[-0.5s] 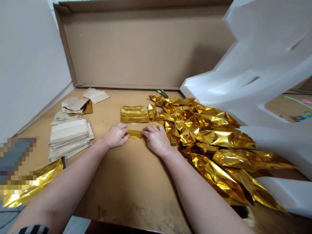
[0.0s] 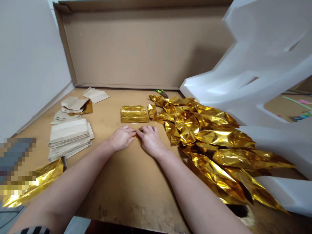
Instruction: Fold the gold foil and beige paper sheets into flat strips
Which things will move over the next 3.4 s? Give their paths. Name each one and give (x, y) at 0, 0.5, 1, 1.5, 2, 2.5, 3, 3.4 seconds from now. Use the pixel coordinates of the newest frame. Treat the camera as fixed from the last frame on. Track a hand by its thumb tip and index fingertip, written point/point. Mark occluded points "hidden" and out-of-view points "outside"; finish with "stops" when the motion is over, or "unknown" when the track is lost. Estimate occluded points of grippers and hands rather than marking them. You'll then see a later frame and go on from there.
left hand: (134, 137)/(137, 136) (133, 137)/(136, 135) (134, 137)/(137, 135) (132, 137)/(133, 136) (129, 137)/(128, 136) (130, 136)/(128, 136) (126, 131)/(129, 131) (124, 129)/(125, 127)
right hand: (141, 136)/(135, 133) (142, 136)/(133, 131) (141, 136)/(135, 132) (143, 135)/(137, 132) (147, 134)/(141, 134) (142, 138)/(142, 135) (144, 132)/(143, 134) (144, 131)/(145, 136)

